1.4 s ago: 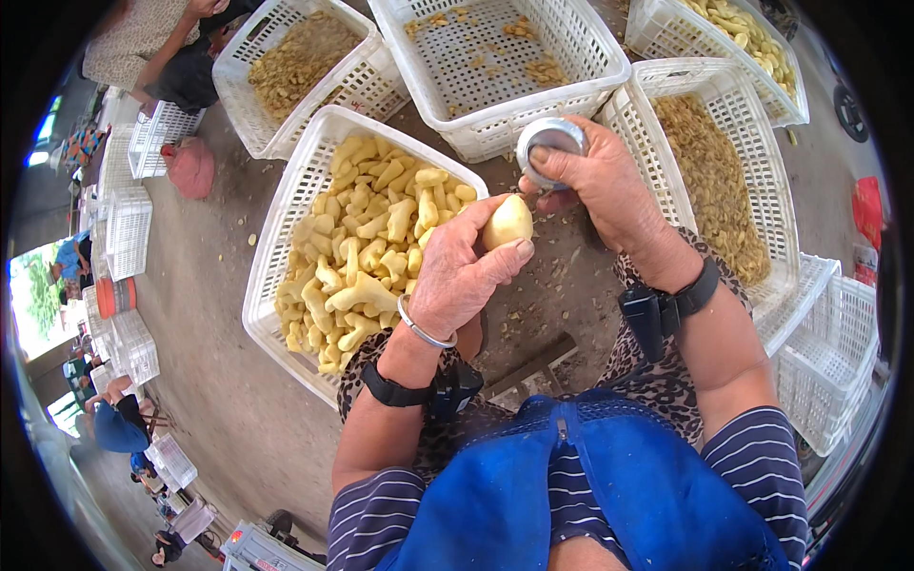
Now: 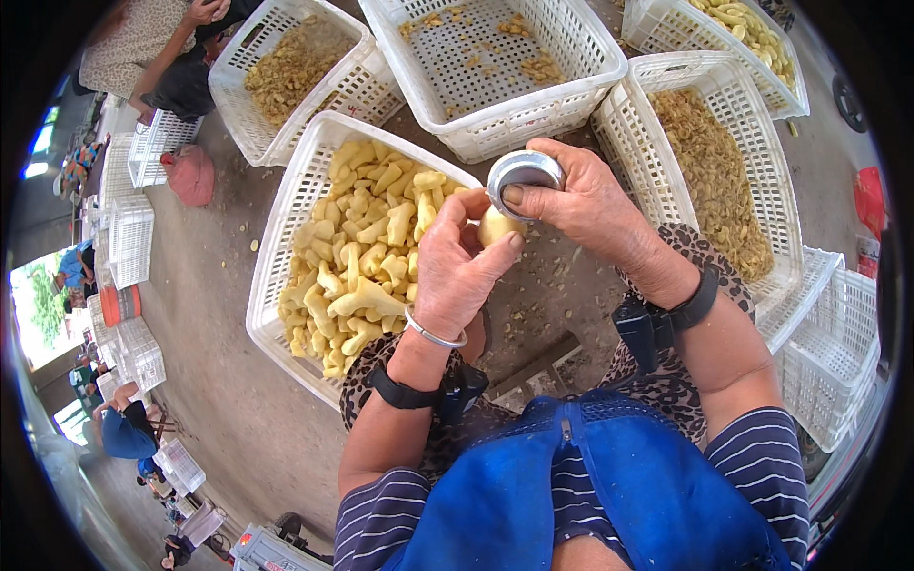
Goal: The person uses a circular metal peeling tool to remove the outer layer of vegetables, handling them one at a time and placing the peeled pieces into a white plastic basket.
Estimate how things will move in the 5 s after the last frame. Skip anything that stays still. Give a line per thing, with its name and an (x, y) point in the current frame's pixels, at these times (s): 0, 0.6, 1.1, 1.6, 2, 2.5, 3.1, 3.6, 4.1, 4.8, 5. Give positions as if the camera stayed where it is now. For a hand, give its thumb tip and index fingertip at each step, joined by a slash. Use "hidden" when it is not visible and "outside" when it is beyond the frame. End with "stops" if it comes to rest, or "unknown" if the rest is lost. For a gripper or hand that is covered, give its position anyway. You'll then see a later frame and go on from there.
round metal peeling tool: (524, 183) (560, 141) (553, 155) (553, 159) (529, 163) (473, 225) (410, 306) (275, 381) (282, 387) stops
peeled yellow ginger piece: (498, 227) (499, 223) (489, 211) (466, 209) (336, 255) (335, 274) stops
left hand: (524, 248)/(501, 203) (512, 248)/(484, 193) (468, 216)/(488, 191) (430, 205)/(470, 189) (337, 255)/(337, 241) (388, 320)/(381, 298) (417, 341)/(411, 327) (287, 400)/(292, 396) (291, 406)/(294, 403) (289, 402)/(293, 397) (290, 400)/(294, 392)
right hand: (509, 194)/(503, 174) (547, 141)/(540, 131) (537, 150)/(528, 138) (538, 154)/(529, 139) (515, 166)/(507, 149) (467, 237)/(465, 226) (417, 331)/(420, 306) (481, 188)/(494, 174) (421, 249)/(444, 229) (465, 184)/(451, 161) (467, 193)/(449, 168)

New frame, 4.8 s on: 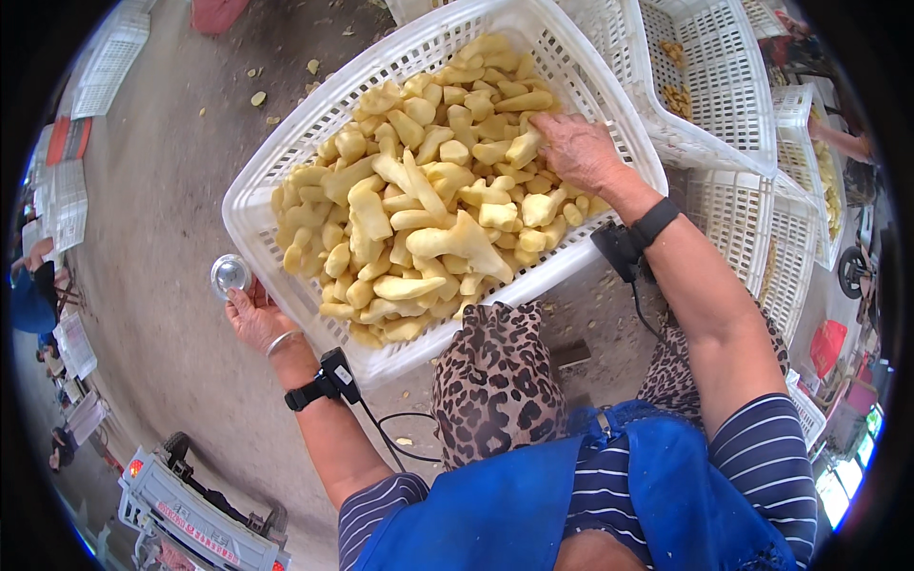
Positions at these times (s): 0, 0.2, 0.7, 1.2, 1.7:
round metal peeling tool: (231, 276) (231, 275) (252, 266) (443, 208) (462, 245)
left hand: (232, 306)/(236, 299) (234, 303)/(239, 294) (250, 299)/(256, 288) (399, 239)/(411, 226) (407, 259)/(405, 241)
right hand: (548, 147)/(545, 119) (547, 158)/(540, 124) (472, 220)/(467, 186) (455, 206)/(458, 200) (467, 235)/(473, 219)

